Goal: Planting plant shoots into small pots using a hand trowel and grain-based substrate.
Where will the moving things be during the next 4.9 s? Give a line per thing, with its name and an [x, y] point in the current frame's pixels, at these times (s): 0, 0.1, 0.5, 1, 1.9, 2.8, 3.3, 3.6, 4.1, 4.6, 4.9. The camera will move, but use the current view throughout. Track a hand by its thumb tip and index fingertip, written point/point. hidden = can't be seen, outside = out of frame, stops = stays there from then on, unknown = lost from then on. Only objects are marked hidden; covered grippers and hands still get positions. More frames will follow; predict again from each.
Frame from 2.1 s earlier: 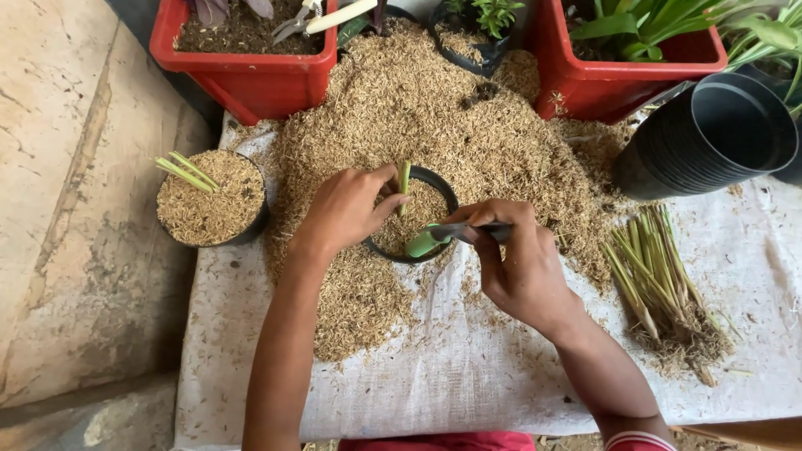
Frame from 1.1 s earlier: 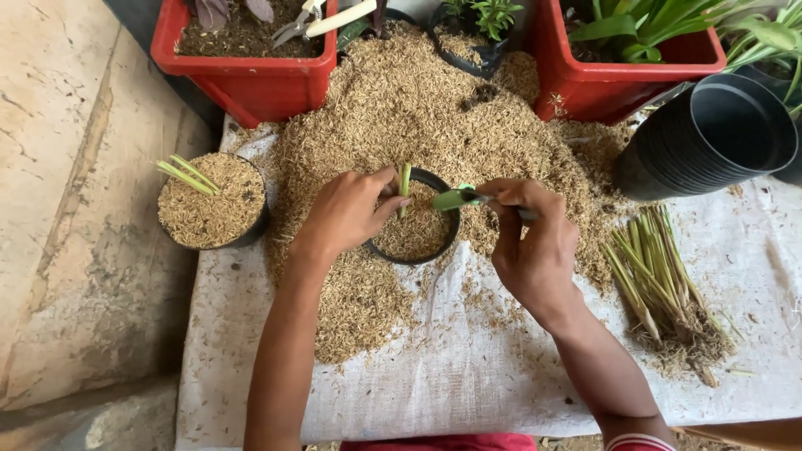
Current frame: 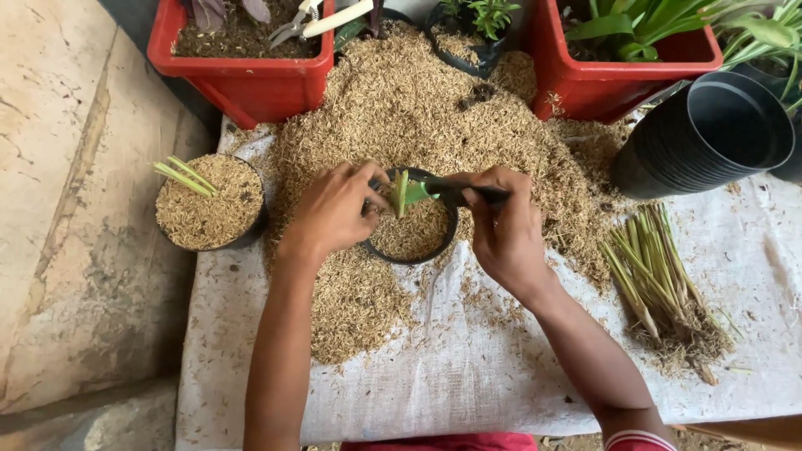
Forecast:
black hand trowel with green handle: [449, 190] [454, 193] [474, 193] [463, 194] [508, 260] [503, 203] [460, 191] [454, 198] [452, 200] [524, 249] [546, 214]
left hand: [369, 216]/[381, 188] [374, 214]/[382, 181] [377, 217]/[389, 190] [380, 217]/[386, 192] [382, 267]/[371, 176] [423, 266]/[367, 167] [419, 268]/[360, 169] [419, 267]/[361, 168] [418, 263]/[363, 170] [420, 263]/[371, 165] [421, 266]/[373, 170]
right hand: [474, 186]/[480, 181] [484, 190]/[489, 185] [500, 186]/[504, 177] [464, 185]/[469, 170] [530, 283]/[525, 254] [514, 227]/[516, 189] [491, 219]/[487, 175] [488, 221]/[482, 188] [483, 222]/[481, 189] [556, 271]/[548, 242] [561, 232]/[551, 213]

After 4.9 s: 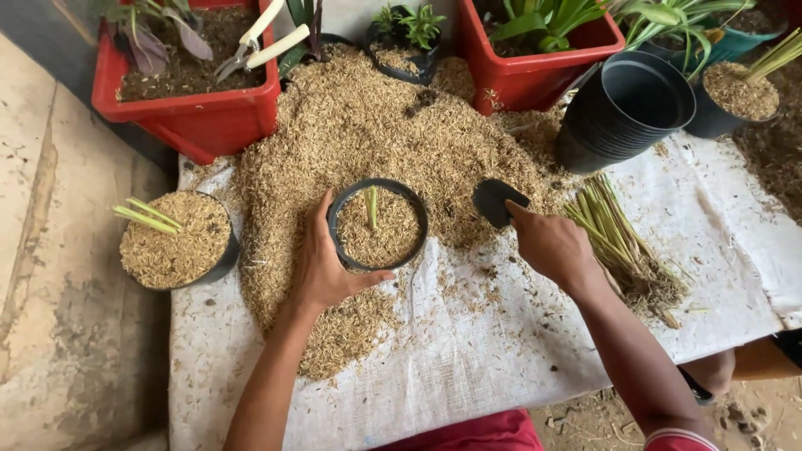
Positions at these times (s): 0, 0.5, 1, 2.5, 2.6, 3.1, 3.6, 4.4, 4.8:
black hand trowel with green handle: [504, 207] [474, 184] [490, 177] [449, 218] [455, 209] [440, 207] [462, 204] [407, 258] [398, 244]
left hand: [394, 272]/[335, 187] [399, 274]/[342, 186] [393, 272]/[338, 190] [393, 272]/[340, 190] [394, 272]/[339, 191] [395, 271]/[340, 190] [387, 275]/[333, 191] [359, 300]/[343, 211] [340, 271]/[346, 233]
right hand: [519, 220]/[508, 205] [476, 194]/[470, 181] [501, 195]/[488, 177] [466, 236]/[466, 207] [479, 222]/[482, 192] [443, 221]/[440, 201] [482, 217]/[473, 199] [437, 245]/[422, 261] [435, 249]/[420, 240]

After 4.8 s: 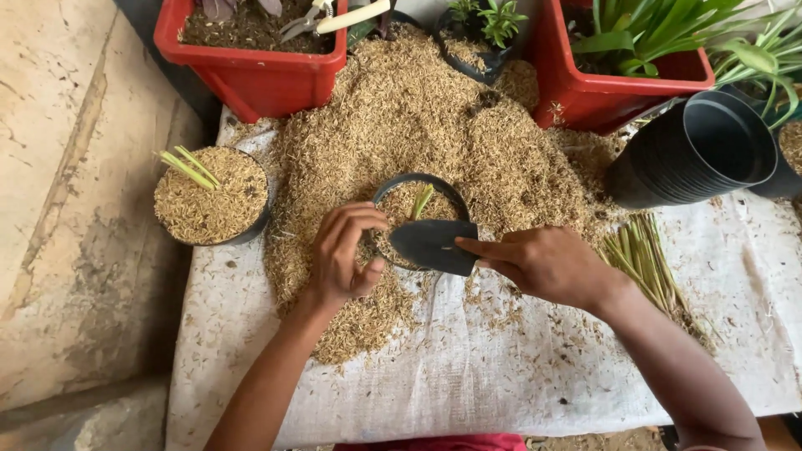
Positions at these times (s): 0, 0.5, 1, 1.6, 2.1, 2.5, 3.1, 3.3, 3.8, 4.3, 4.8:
black hand trowel with green handle: [445, 248] [464, 245] [533, 255] [513, 202] [532, 208] [479, 213] [467, 212] [462, 215] [468, 217] [520, 239] [514, 214]
left hand: [382, 266]/[389, 225] [388, 254]/[388, 226] [425, 274]/[396, 195] [429, 271]/[401, 196] [428, 272]/[400, 195] [424, 273]/[395, 195] [416, 266]/[388, 185] [423, 268]/[381, 184] [426, 278]/[390, 185] [430, 268]/[385, 179] [425, 259]/[388, 179]
right hand: [484, 261]/[468, 248] [506, 259]/[487, 246] [560, 293]/[546, 268] [520, 219]/[515, 200] [543, 233]/[535, 210] [502, 240]/[487, 215] [502, 242]/[482, 220] [493, 244]/[476, 224] [498, 243]/[484, 226] [542, 263]/[533, 249] [533, 235]/[518, 221]

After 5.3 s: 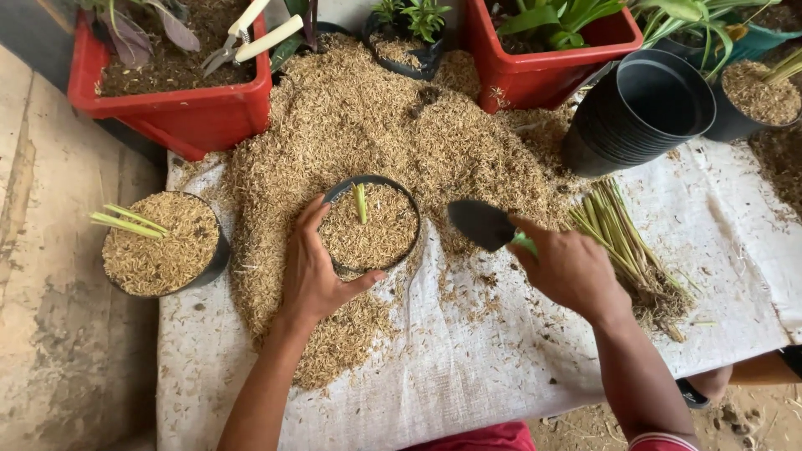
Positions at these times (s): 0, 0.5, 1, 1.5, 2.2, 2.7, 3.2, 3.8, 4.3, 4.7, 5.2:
black hand trowel with green handle: [489, 227] [450, 189] [453, 240] [424, 197] [422, 184] [401, 203] [426, 162] [475, 221] [467, 220] [472, 212] [471, 242]
right hand: [525, 241]/[511, 218] [474, 210]/[465, 196] [483, 265]/[474, 241] [428, 209]/[421, 189] [451, 210]/[437, 189] [435, 223]/[420, 210] [455, 192]/[462, 148] [496, 240]/[488, 215] [479, 244]/[479, 228] [484, 232]/[485, 217] [480, 267]/[482, 244]

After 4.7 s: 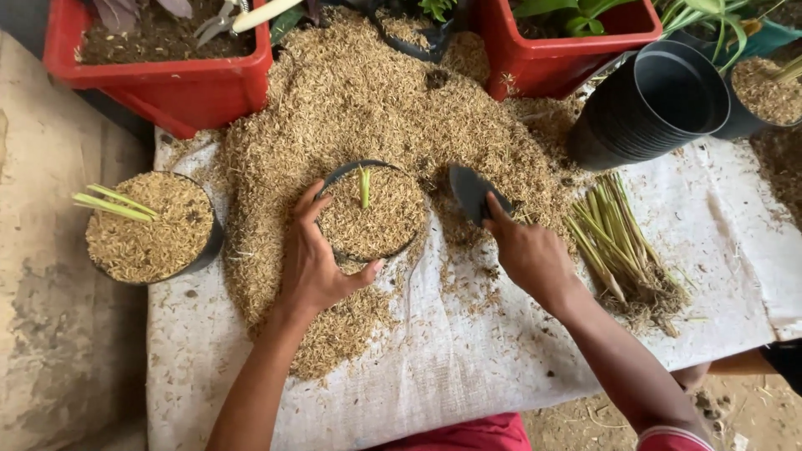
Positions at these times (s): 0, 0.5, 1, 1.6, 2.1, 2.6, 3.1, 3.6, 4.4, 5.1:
black hand trowel with green handle: [480, 200] [478, 231] [457, 202] [500, 212] [528, 171] [472, 214] [543, 283] [464, 215] [481, 207] [466, 242]
right hand: [493, 222]/[493, 205] [487, 257]/[489, 233] [474, 221]/[465, 200] [527, 231]/[527, 232] [533, 189]/[546, 154] [492, 240]/[480, 216] [570, 305]/[563, 283] [478, 232]/[471, 212] [503, 225]/[490, 212] [493, 262]/[478, 243]

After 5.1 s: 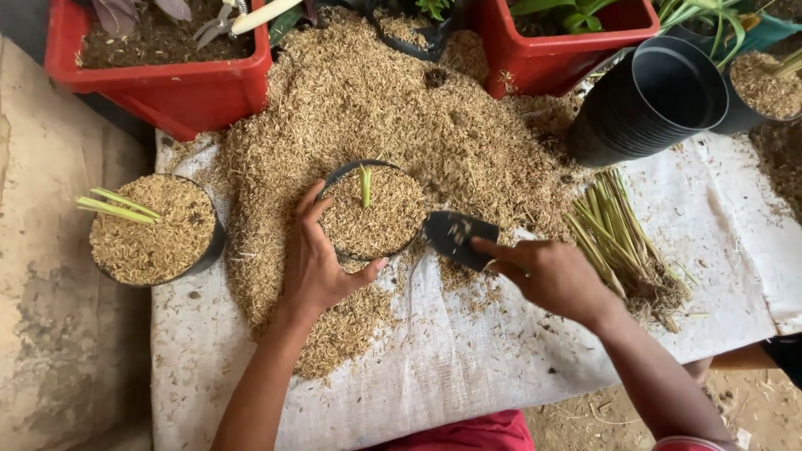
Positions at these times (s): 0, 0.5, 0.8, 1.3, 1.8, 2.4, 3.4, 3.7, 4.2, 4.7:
black hand trowel with green handle: [467, 243] [447, 192] [459, 101] [439, 172] [464, 139] [438, 158] [452, 199] [458, 200] [483, 178] [464, 203]
right hand: [495, 262]/[480, 244] [467, 212]/[458, 200] [469, 133]/[462, 119] [451, 195]/[441, 179] [499, 139]/[484, 167] [449, 193]/[445, 160] [477, 222]/[464, 205] [485, 225]/[474, 204] [506, 201]/[511, 166] [480, 218]/[484, 189]

